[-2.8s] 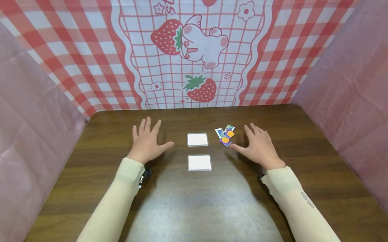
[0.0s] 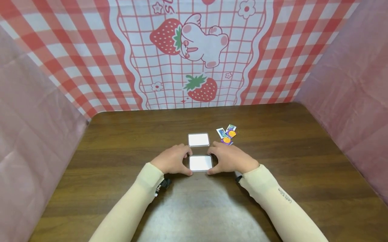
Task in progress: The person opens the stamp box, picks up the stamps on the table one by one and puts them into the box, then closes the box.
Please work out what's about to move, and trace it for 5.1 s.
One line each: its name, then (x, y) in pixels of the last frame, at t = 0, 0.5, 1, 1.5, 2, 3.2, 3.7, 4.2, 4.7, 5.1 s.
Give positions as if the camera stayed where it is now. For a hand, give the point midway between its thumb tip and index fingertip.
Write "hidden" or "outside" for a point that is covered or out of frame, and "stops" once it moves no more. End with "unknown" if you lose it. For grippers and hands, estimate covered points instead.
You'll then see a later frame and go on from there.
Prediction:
clear plastic box lid: (201, 163) (201, 163) (201, 162) (201, 162) (201, 163) (202, 162) (204, 161) (205, 159) (206, 156) (209, 152)
right hand: (211, 164) (210, 163) (210, 164) (210, 164) (210, 164) (211, 163) (213, 161) (213, 159) (214, 157) (217, 153)

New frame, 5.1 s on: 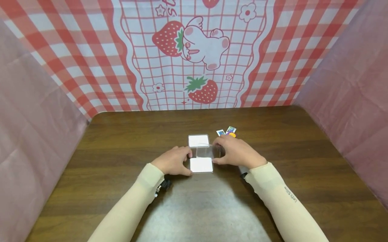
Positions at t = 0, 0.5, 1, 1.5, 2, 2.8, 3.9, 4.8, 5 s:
clear plastic box lid: (209, 153) (211, 147) (212, 148) (222, 146) (236, 146) (244, 148) (249, 152) stops
right hand: (217, 154) (220, 148) (220, 149) (232, 149) (244, 148) (252, 151) (256, 154) (255, 152) (252, 147)

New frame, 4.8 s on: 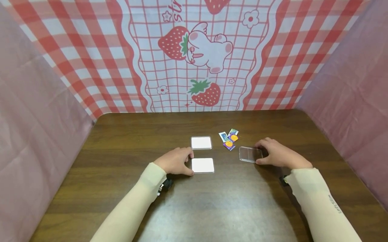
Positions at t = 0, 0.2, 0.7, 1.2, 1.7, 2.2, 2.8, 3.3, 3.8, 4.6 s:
left hand: (197, 167) (197, 166) (197, 167) (197, 167) (197, 165) (197, 164) (195, 160) (194, 158) (193, 155) (192, 152)
right hand: (257, 154) (254, 150) (237, 146) (225, 146) (225, 146) (227, 147) stops

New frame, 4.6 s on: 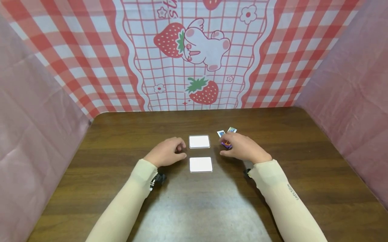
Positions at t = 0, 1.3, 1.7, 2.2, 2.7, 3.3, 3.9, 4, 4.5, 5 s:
left hand: (190, 151) (194, 142) (195, 143) stops
right hand: (223, 148) (221, 151) (222, 151) (222, 150) (221, 150) (210, 143) (209, 146) (209, 146) (210, 146) (212, 144)

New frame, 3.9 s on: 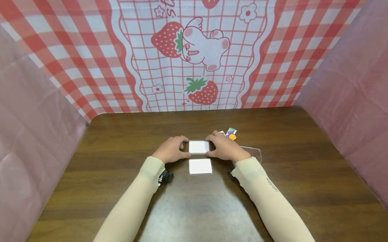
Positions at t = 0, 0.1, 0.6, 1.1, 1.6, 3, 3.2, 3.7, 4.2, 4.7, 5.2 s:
clear plastic box lid: (199, 147) (199, 147) (200, 147) (202, 145) (204, 144) (205, 142) (206, 141) (215, 140) (234, 137) (246, 135) (249, 137)
left hand: (194, 147) (194, 147) (193, 147) (195, 147) (196, 147) (194, 155) (195, 162) (197, 166) (197, 163) stops
right hand: (209, 147) (209, 148) (210, 147) (212, 145) (214, 144) (216, 143) (216, 142) (226, 141) (244, 139) (256, 137) (259, 138)

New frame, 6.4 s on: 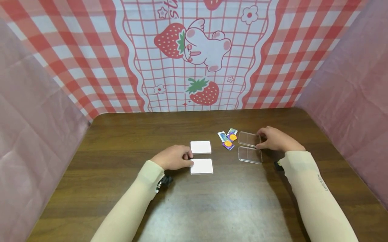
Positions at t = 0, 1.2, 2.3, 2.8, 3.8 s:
right hand: (259, 142) (233, 141) (235, 146) (233, 149) (235, 149)

